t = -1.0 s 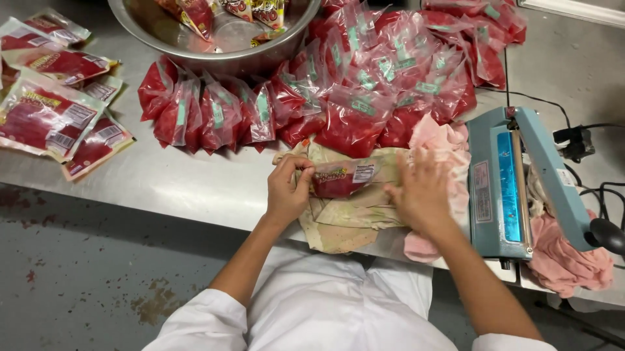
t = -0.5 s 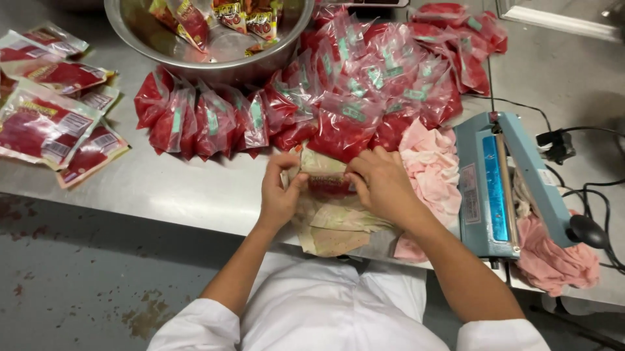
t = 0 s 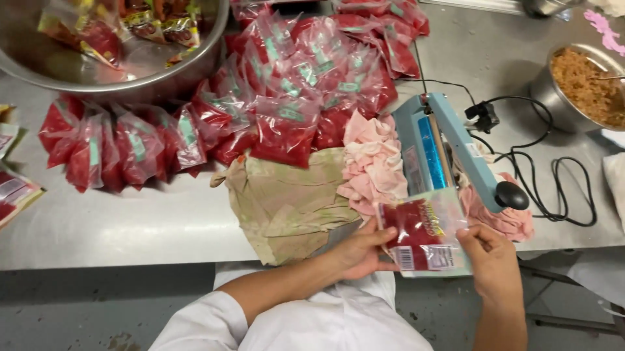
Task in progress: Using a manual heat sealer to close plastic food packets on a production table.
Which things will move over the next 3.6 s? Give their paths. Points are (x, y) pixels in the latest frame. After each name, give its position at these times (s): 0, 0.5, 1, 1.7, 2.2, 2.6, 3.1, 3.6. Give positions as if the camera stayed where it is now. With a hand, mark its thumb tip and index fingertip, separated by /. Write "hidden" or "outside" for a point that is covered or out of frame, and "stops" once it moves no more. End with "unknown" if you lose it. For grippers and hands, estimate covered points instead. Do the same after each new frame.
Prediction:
printed packet of red sauce: (422, 232) (423, 162) (418, 159) stops
blue heat sealer lever with black knob: (467, 153) (467, 153) (468, 149) (453, 150) stops
left hand: (396, 231)/(399, 217) (416, 164)/(401, 152) (412, 160)/(398, 147) (407, 154)/(399, 146) (414, 171)/(404, 155) (410, 162)/(401, 155) stops
right hand: (459, 229)/(463, 245) (458, 153)/(457, 151) (501, 168)/(510, 144) (467, 201)/(468, 189) (467, 204)/(466, 195) (467, 201)/(465, 189) stops

